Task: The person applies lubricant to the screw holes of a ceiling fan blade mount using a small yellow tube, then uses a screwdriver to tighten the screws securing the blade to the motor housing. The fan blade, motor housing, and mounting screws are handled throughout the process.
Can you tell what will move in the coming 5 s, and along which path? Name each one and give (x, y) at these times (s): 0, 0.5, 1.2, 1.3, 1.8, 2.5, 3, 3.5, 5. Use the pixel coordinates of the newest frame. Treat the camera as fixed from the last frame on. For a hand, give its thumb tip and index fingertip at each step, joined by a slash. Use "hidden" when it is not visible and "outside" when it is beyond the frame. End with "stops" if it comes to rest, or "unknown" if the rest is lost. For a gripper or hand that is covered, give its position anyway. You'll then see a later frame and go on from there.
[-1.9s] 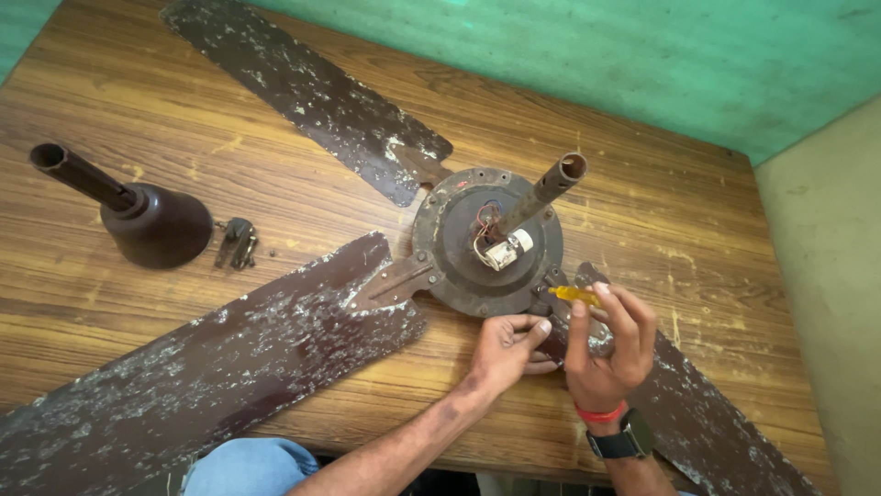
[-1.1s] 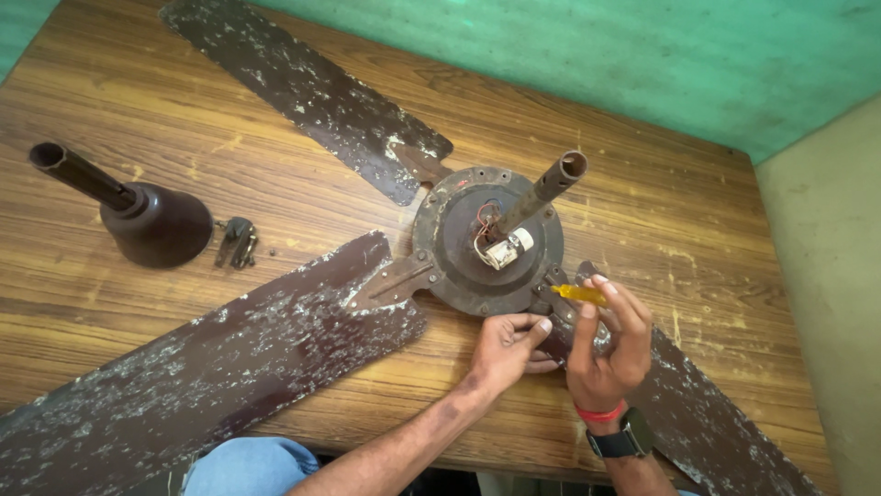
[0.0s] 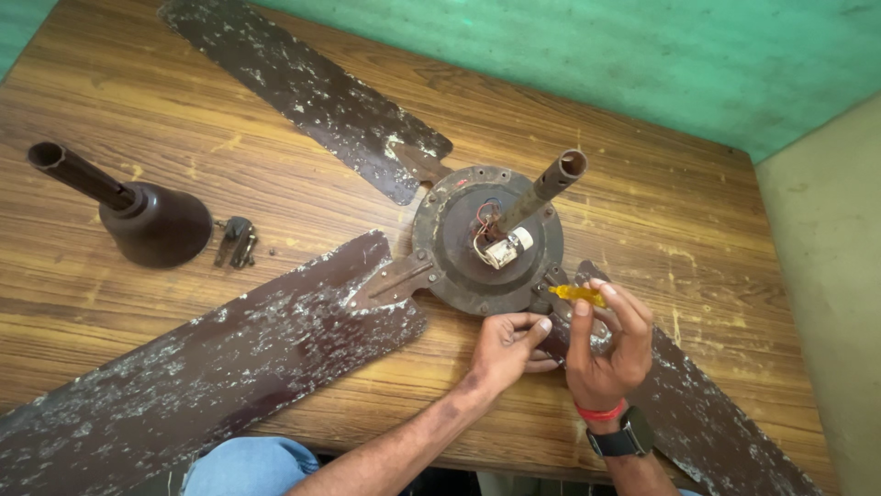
yellow screwdriver: (573, 292) (575, 291) (572, 290) (571, 292) (570, 291) (542, 332) hidden hidden hidden
chipped brown fan blade: (695, 409) (695, 409) (696, 409) (696, 409) (694, 411) (691, 410) (676, 402) (689, 400) (694, 385)
left hand: (546, 324)/(556, 326) (546, 323)/(556, 324) (545, 322)/(554, 324) (545, 322)/(555, 325) (547, 323)/(556, 327) (544, 326)/(554, 326) (541, 324)/(550, 318) (547, 325)/(554, 321) (482, 261)/(488, 268)
right hand: (583, 302)/(606, 286) (587, 300)/(611, 285) (583, 302)/(603, 284) (575, 301)/(599, 288) (579, 299)/(597, 286) (574, 292)/(581, 279) (543, 290)/(544, 269) (538, 348)/(544, 287) (507, 356)/(506, 338)

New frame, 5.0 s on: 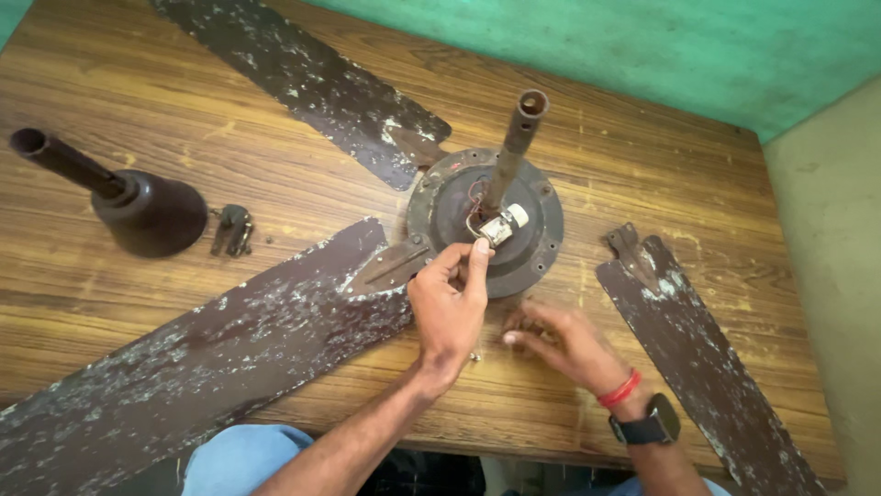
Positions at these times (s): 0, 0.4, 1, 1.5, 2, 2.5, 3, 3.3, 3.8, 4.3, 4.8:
yellow screwdriver: hidden hidden hidden hidden hidden (608, 298) (599, 273) (572, 282) (564, 270) (573, 271) (582, 260)
chipped brown fan blade: (703, 369) (703, 369) (703, 369) (703, 369) (724, 357) (708, 318) stops
chipped brown fan blade: (195, 371) (195, 371) (195, 371) (195, 371) (195, 371) (195, 371) (173, 387) (173, 391) (163, 389) (152, 369) (164, 337)
left hand: (483, 245)/(489, 252) (477, 240)/(486, 253) (477, 240)/(486, 255) (475, 242)/(484, 255) (493, 253)/(465, 225) (463, 252)/(453, 202) (446, 309)/(385, 190) (405, 270)/(343, 211) (392, 254)/(355, 223) (401, 253)/(365, 214) (400, 246)/(369, 211)
right hand: (509, 341)/(508, 324) (487, 360)/(480, 343) (489, 356)/(482, 338) (525, 331)/(521, 319) (630, 300)/(645, 266) (617, 269)/(609, 229) (605, 259)/(609, 224) (564, 255)/(555, 234) (543, 272)/(554, 247) (550, 274)/(559, 255) (557, 266)/(567, 243)

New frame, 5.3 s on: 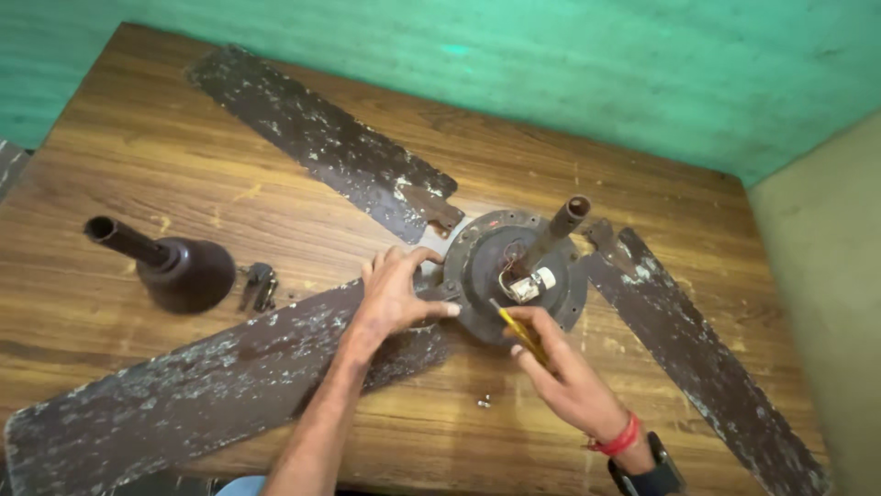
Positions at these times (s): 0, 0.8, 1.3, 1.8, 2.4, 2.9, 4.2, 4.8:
yellow screwdriver: (519, 331) (487, 299) (493, 299) (486, 301) (479, 305) stops
fan motor housing with downrod: (515, 277) (511, 262) (501, 264) stops
left hand: (452, 319)/(437, 262) (461, 325)/(440, 287) stops
right hand: (516, 352)/(506, 319) (477, 306)/(482, 285) (489, 304)/(507, 272) (485, 310)/(496, 277) (485, 314)/(489, 281) (492, 315)/(488, 286) stops

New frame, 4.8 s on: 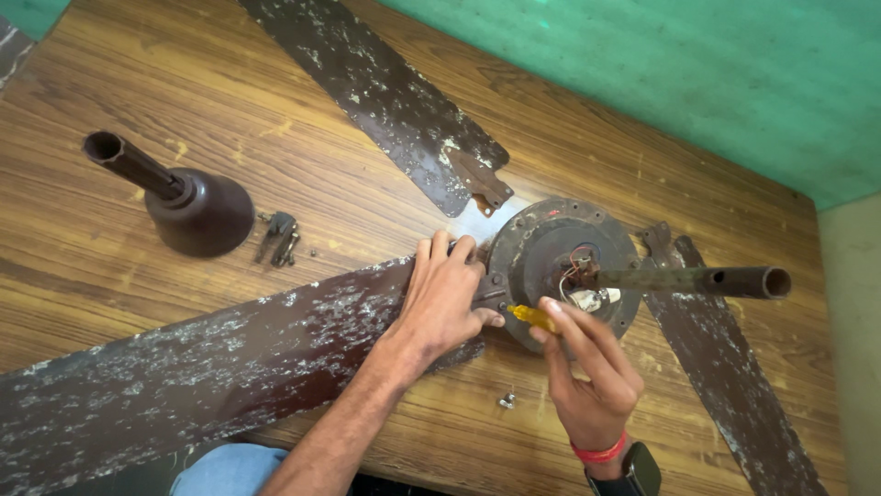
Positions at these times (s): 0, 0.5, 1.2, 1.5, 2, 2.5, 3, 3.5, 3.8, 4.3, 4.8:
left hand: (503, 332)/(474, 283) (502, 331)/(476, 281) (503, 328)/(476, 282) (503, 328)/(475, 281) (503, 329)/(475, 282) (503, 330)/(474, 279) (503, 328)/(476, 282) (503, 328)/(475, 282) (492, 316)/(467, 289) stops
right hand: (544, 331)/(552, 305) (545, 332)/(554, 311) (543, 337)/(558, 320) (550, 333)/(564, 317) (542, 338)/(558, 322) (547, 332)/(561, 314) (539, 337)/(555, 318) (549, 329)/(557, 311) stops

